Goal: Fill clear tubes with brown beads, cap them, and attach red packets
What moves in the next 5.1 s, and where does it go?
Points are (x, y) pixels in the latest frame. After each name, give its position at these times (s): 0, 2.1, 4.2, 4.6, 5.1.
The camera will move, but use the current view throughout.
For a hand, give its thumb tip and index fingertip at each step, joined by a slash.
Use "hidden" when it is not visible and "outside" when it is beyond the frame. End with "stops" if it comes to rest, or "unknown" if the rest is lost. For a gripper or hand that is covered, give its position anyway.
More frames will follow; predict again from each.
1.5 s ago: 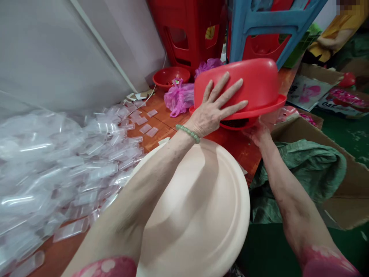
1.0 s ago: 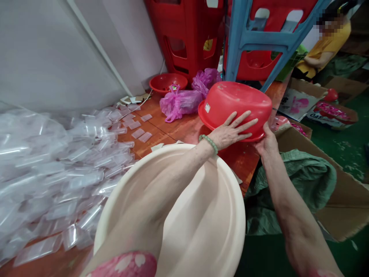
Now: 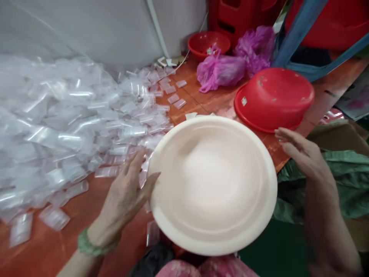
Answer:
pile of clear plastic tubes: (69, 131) (69, 131) (9, 153) outside (18, 145)
left hand: (156, 173)/(146, 151) (151, 249)/(148, 226) (120, 121)/(122, 123) (134, 192)/(119, 165) (124, 127)/(110, 112)
right hand: (278, 145)/(278, 130) (184, 206)/(163, 200) (121, 99)/(133, 100) (143, 186)/(123, 159) (113, 116)/(120, 94)

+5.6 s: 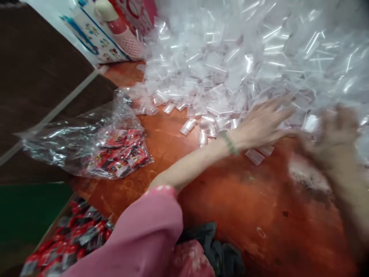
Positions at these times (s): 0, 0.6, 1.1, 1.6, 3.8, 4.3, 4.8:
pile of clear plastic tubes: (259, 65) (255, 76) (236, 82) (236, 72) (228, 86) (230, 118) hidden
left hand: (293, 129)/(289, 111) (228, 136)/(219, 106) (255, 59)/(258, 13) (266, 142)/(287, 119) (286, 151)/(291, 122) (253, 157)/(250, 132) (247, 187)/(255, 158)

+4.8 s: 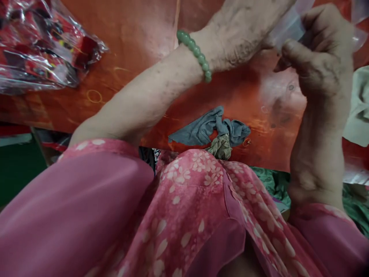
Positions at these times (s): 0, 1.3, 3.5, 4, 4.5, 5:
dark grey-green rag: (210, 132) (215, 131) (330, 140) hidden hidden hidden
clear bag of red packets: (43, 48) (43, 48) (43, 48) (43, 48) outside outside
left hand: (281, 17)/outside (217, 151)/(232, 134) (295, 55)/(305, 17) (211, 34)/(205, 6) (65, 46)/(1, 9) (61, 62)/(7, 23)
right hand: (278, 47)/(278, 30) (310, 27)/(296, 50) unknown

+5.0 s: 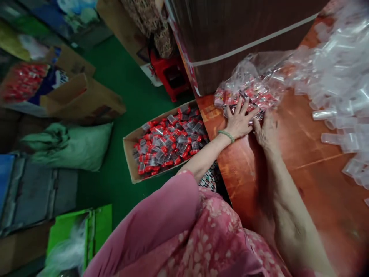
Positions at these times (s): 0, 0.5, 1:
left hand: (251, 123)/(257, 108) (176, 167)/(166, 157) (174, 164)/(163, 157)
right hand: (255, 118)/(265, 107) (235, 168)/(253, 153) (240, 163)/(253, 151)

